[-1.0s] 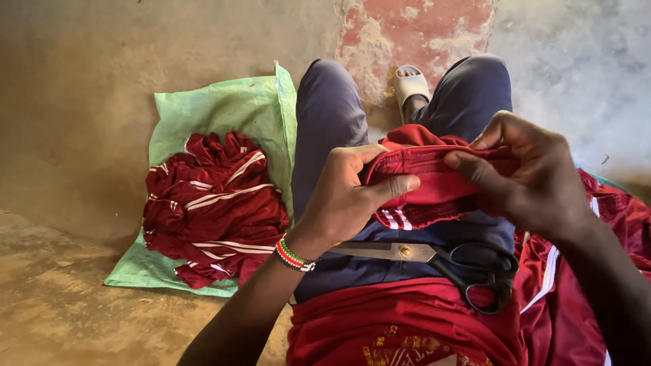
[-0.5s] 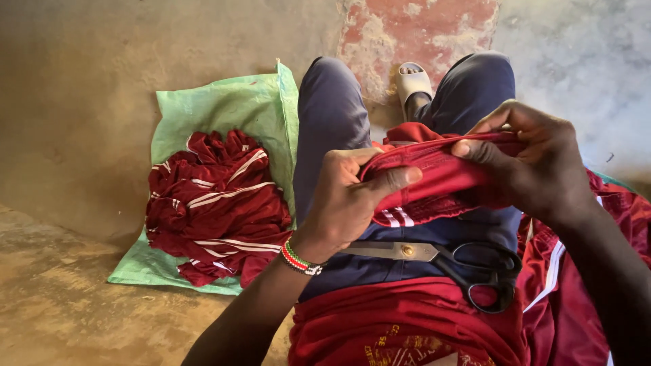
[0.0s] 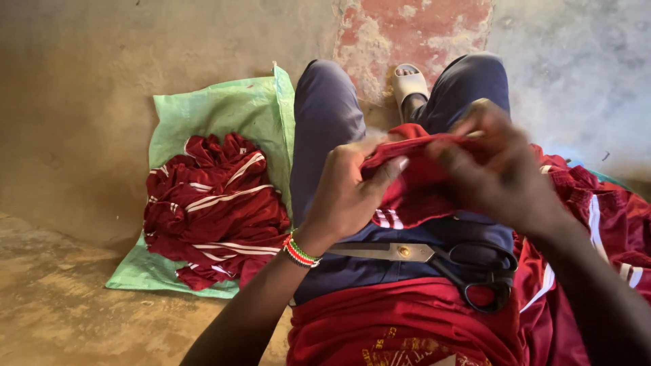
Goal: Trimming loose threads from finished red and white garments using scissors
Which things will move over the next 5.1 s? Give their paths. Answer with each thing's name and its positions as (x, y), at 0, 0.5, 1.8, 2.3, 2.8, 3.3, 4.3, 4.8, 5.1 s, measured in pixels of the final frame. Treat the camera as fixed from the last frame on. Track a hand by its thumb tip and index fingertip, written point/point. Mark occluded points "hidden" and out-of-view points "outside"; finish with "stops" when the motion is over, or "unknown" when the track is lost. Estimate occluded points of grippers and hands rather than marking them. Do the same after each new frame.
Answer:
red shorts with white stripes: (419, 183) (396, 171) (449, 169) (442, 175) (446, 173) (436, 162) (469, 192) (457, 180) (445, 170)
left hand: (408, 171)/(413, 154) (340, 138)/(326, 175) (404, 184)/(392, 168) (393, 179)/(388, 177) (435, 158)/(447, 143) (351, 161)/(372, 138) (443, 174)/(432, 160) (409, 160)/(419, 151) (366, 167)/(377, 157)
right hand: (435, 156)/(454, 152) (469, 204)/(463, 171) (633, 142)/(640, 150) outside (466, 165)/(473, 152) (506, 139)/(508, 154) (494, 150)/(507, 157) (477, 148)/(476, 139) (479, 145)/(477, 138)

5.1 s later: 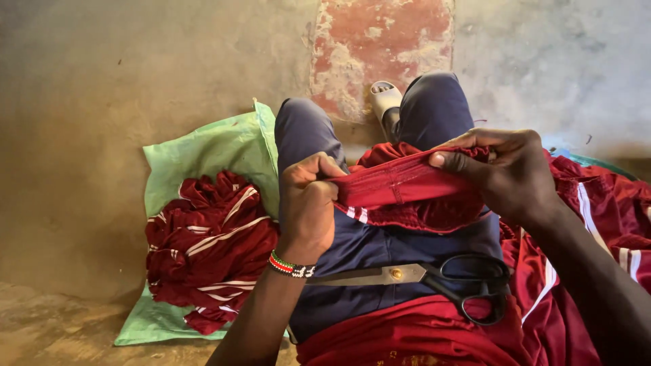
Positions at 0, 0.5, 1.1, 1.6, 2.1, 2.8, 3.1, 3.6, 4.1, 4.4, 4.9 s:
red shorts with white stripes: (409, 188) (407, 190) (402, 187) (407, 191) (403, 188) (401, 192) (394, 190) (393, 191) (390, 196) (395, 195) (386, 201)
left hand: (335, 195)/(343, 186) (336, 196)/(346, 182) (334, 193)/(345, 178) (357, 176)/(355, 187) (369, 180)/(353, 188) (369, 187)/(344, 197) (359, 190)/(338, 196) (343, 190)/(324, 199) (360, 190)/(337, 197) (354, 190)/(334, 198) (368, 190)/(373, 176)
right hand: (437, 160)/(436, 153) (442, 152)/(454, 165) (429, 156)/(433, 159) (435, 155)/(446, 165) (429, 149)/(444, 164) (401, 164)/(407, 164) (398, 156)/(412, 167) (412, 170)/(420, 167) (408, 165)/(428, 177) (412, 162)/(407, 162) (395, 193)/(399, 188)

